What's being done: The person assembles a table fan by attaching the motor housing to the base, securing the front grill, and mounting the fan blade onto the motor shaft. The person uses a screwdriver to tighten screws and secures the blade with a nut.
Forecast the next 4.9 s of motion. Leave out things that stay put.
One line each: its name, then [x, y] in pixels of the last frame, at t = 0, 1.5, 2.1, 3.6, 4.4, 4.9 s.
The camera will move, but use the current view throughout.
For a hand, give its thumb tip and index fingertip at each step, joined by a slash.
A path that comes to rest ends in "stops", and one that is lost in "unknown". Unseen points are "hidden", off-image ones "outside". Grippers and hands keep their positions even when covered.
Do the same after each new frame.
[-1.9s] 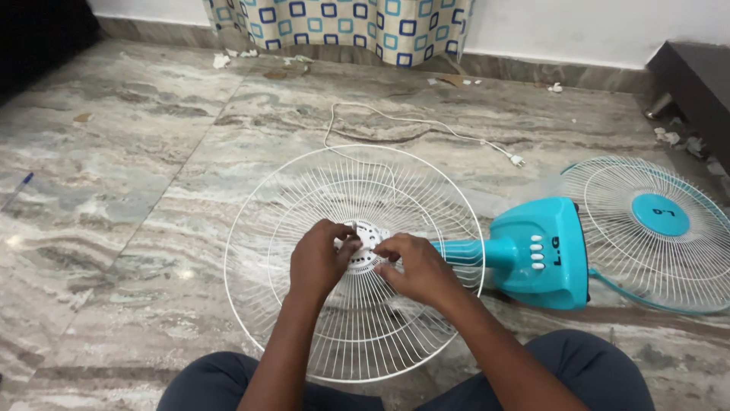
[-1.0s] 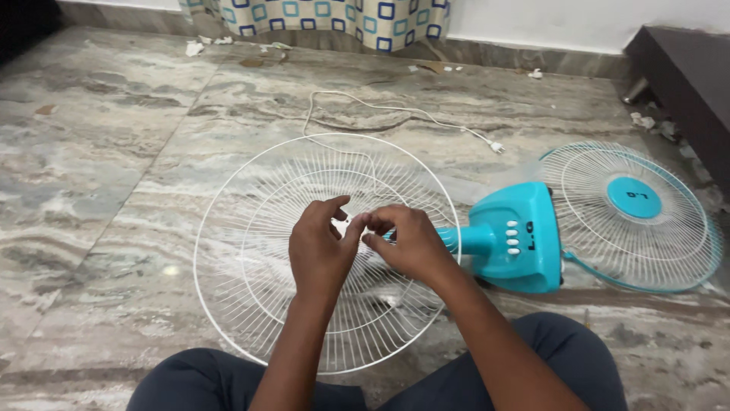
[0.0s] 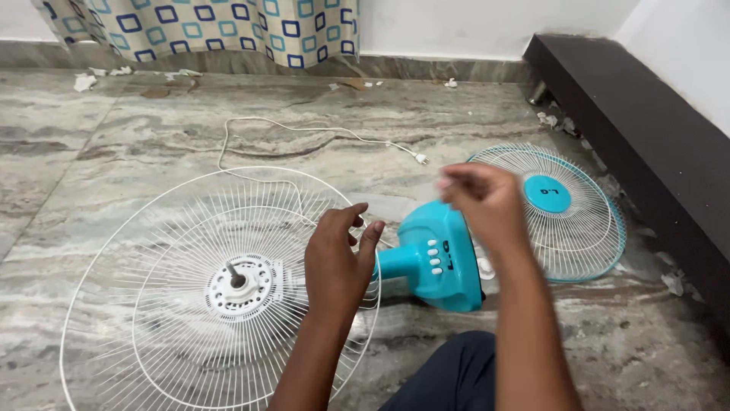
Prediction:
translucent three-blade fan propeller: [399, 210] [510, 114] [144, 189] [179, 224] [224, 231] [242, 244]
left hand: [382, 223]/[365, 205] [276, 249]/[262, 225] [112, 262]/[122, 250] [46, 266]/[119, 261] [256, 256]/[270, 266] [256, 265]/[267, 271]
right hand: [444, 184]/[443, 173] [547, 160]/[556, 145] [327, 205]/[331, 177] [299, 233]/[296, 212] stops

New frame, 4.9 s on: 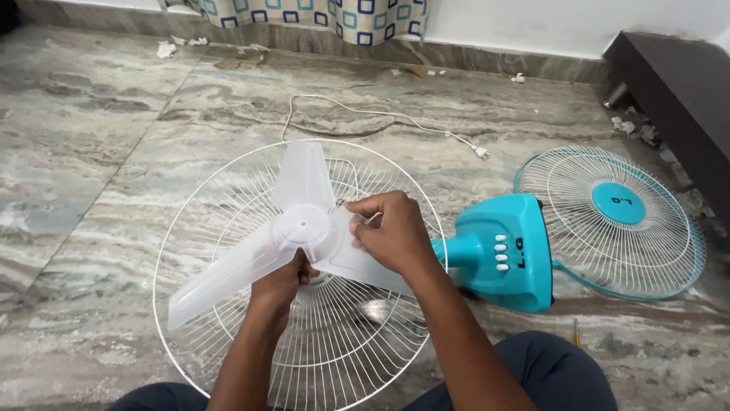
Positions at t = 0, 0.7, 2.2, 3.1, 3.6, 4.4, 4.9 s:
translucent three-blade fan propeller: [303, 227] [292, 238] [296, 236] [297, 238] [303, 239] [302, 235] [320, 234]
left hand: [302, 249]/[312, 256] [286, 259]/[299, 261] [184, 228]/[184, 214] [286, 243]/[281, 221] [290, 243]/[290, 227] [296, 233]/[293, 231] [328, 228]/[317, 208]
right hand: [353, 225]/[347, 207] [337, 232]/[334, 214] [342, 240]/[342, 221] [343, 243]/[345, 226] [344, 245]/[345, 230] [332, 254]/[342, 219] [342, 244]/[348, 212]

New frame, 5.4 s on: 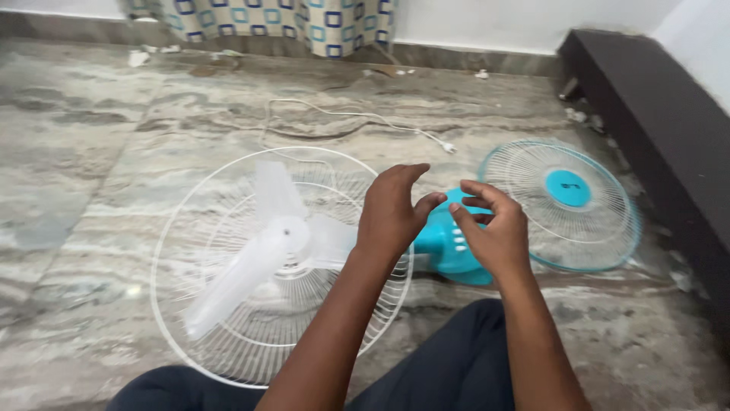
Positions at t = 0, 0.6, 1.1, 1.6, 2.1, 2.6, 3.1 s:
translucent three-blade fan propeller: [285, 237] [285, 237] [285, 237] [285, 237] [285, 237] [270, 239] [256, 244]
white blade cap nut: hidden [495, 254] [497, 210] [501, 146] [327, 174] [293, 208] [262, 235]
left hand: [443, 198]/[425, 167] [488, 240]/[481, 193] [482, 239]/[473, 194] [384, 188]/[367, 161] [268, 218]/[258, 199] [266, 244]/[266, 234] [258, 245]/[239, 217]
right hand: [454, 207]/[463, 183] [492, 255]/[496, 245] [482, 265]/[486, 257] [498, 150]/[510, 139] [330, 180]/[332, 159] [301, 215]/[294, 195] [277, 240]/[258, 222]

